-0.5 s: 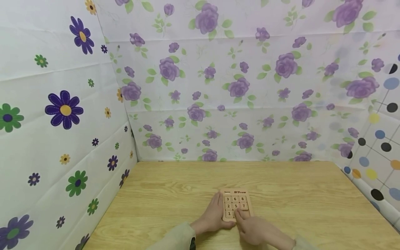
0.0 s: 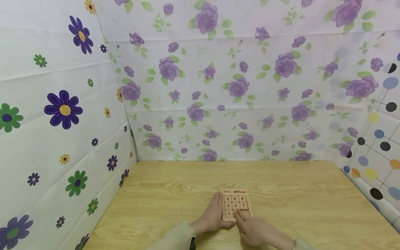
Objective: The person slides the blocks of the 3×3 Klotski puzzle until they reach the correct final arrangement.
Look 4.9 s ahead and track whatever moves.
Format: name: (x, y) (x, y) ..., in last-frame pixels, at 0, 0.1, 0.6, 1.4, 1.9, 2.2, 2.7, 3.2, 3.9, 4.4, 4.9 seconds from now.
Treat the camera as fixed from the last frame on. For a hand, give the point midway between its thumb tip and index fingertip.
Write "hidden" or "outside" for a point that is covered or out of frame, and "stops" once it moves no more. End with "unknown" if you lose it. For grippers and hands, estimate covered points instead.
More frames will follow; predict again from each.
wooden number 4 tile: (237, 213) (237, 213) (239, 213) (242, 213) stops

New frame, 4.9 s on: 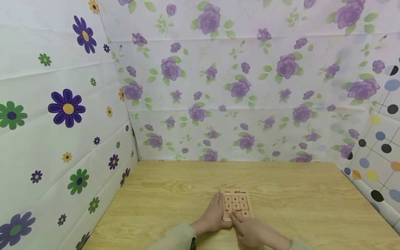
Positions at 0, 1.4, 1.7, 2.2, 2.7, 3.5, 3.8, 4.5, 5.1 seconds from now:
right hand: (230, 221) (236, 222) (236, 221) (232, 218) (230, 216) (225, 212) (225, 213) (226, 215) (227, 217)

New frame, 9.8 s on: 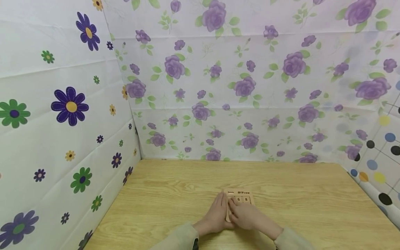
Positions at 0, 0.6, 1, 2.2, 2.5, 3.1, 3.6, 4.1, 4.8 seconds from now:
right hand: (225, 205) (226, 206) (226, 208) (227, 210) (227, 211) (227, 212) (227, 212) (229, 208) (234, 206)

